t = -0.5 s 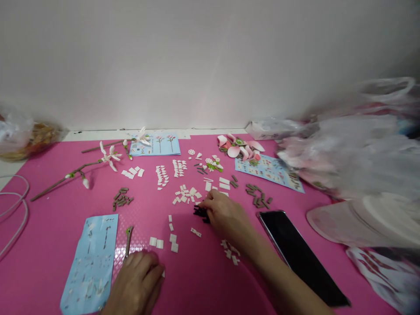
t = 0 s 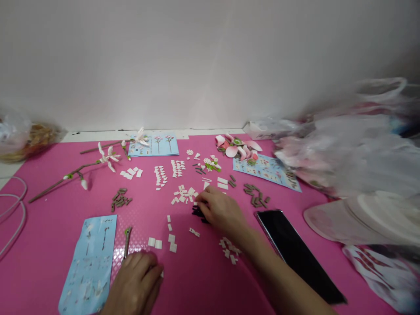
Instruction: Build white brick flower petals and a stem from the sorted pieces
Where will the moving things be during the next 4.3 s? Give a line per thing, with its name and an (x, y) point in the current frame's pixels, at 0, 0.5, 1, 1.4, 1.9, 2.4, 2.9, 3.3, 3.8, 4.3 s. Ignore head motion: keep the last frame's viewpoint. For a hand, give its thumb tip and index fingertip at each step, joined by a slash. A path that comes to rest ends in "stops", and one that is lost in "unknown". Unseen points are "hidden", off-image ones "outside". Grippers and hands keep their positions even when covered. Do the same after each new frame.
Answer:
right hand: (201, 199)/(196, 204) (194, 202)/(193, 208) (196, 199)/(193, 203) (203, 193)/(199, 196) (201, 199)/(198, 201) (198, 200)/(193, 199) (193, 200)/(190, 205) (193, 198)/(192, 207) (199, 195)/(201, 203) (209, 201)/(204, 205)

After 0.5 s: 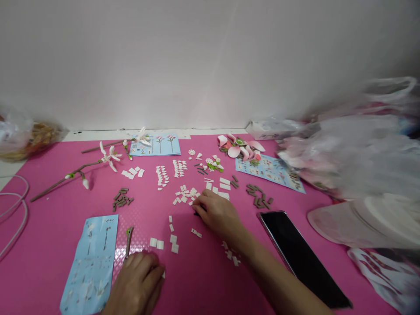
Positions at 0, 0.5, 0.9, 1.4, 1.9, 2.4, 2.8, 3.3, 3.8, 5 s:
right hand: (196, 203)/(195, 209) (198, 200)/(195, 203) (205, 193)/(201, 197) (203, 199)/(200, 202) (200, 201)/(195, 200) (195, 201)/(192, 206) (195, 199)/(194, 207) (201, 196)/(203, 204) (211, 201)/(206, 206) (204, 189)/(197, 190)

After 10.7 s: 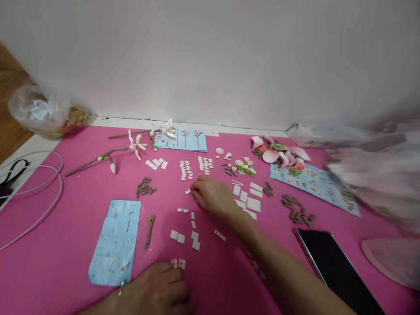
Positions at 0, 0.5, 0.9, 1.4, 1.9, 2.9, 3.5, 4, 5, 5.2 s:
white hinged brick plate: (182, 263) (182, 263) (182, 263) (182, 263) (182, 263) (180, 261) (181, 269) (186, 277) (186, 291) (184, 286)
white hinged brick plate: (174, 262) (174, 262) (174, 262) (174, 262) (174, 262) (176, 263) (182, 260) stops
small white petal tip piece: (188, 192) (181, 201) stops
left hand: (198, 307)/(184, 308) (196, 306)/(183, 309) (181, 292)/(185, 299) (152, 241)/(158, 248) (167, 262)/(171, 260) (174, 265)/(168, 267) (173, 268)/(178, 269) (186, 281)/(187, 276) (186, 294)/(183, 293) (183, 289)/(180, 287)
right hand: (195, 189)/(192, 193) (193, 197)/(190, 204) (202, 198)/(198, 204) (203, 250)/(199, 262) (211, 251)/(206, 258) (189, 258)/(181, 262) (190, 269)/(177, 276) (186, 271)/(190, 287) (189, 211)/(186, 218) (182, 211)/(182, 215)

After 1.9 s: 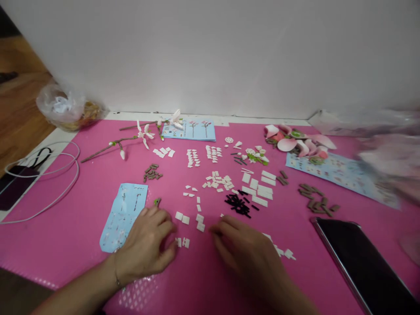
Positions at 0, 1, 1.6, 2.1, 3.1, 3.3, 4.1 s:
white hinged brick plate: (186, 242) (184, 240) (185, 246) (189, 252) (190, 266) (188, 261) (186, 253)
white hinged brick plate: (178, 242) (182, 242) (188, 240) stops
small white petal tip piece: (185, 193) (185, 193) (185, 193) (185, 193) (185, 193) (185, 194) (192, 251)
left hand: (172, 237)/(176, 236) (179, 242)/(174, 243) (178, 244)/(184, 245) (190, 251)/(191, 249) (190, 264)/(187, 265) (187, 259)/(184, 260) (188, 249)/(186, 252)
right hand: (217, 230)/(212, 238) (194, 235)/(186, 240) (195, 243)/(182, 249) (191, 245)/(195, 260) (195, 194)/(192, 201) (188, 194)/(188, 198) (190, 252)/(192, 253)

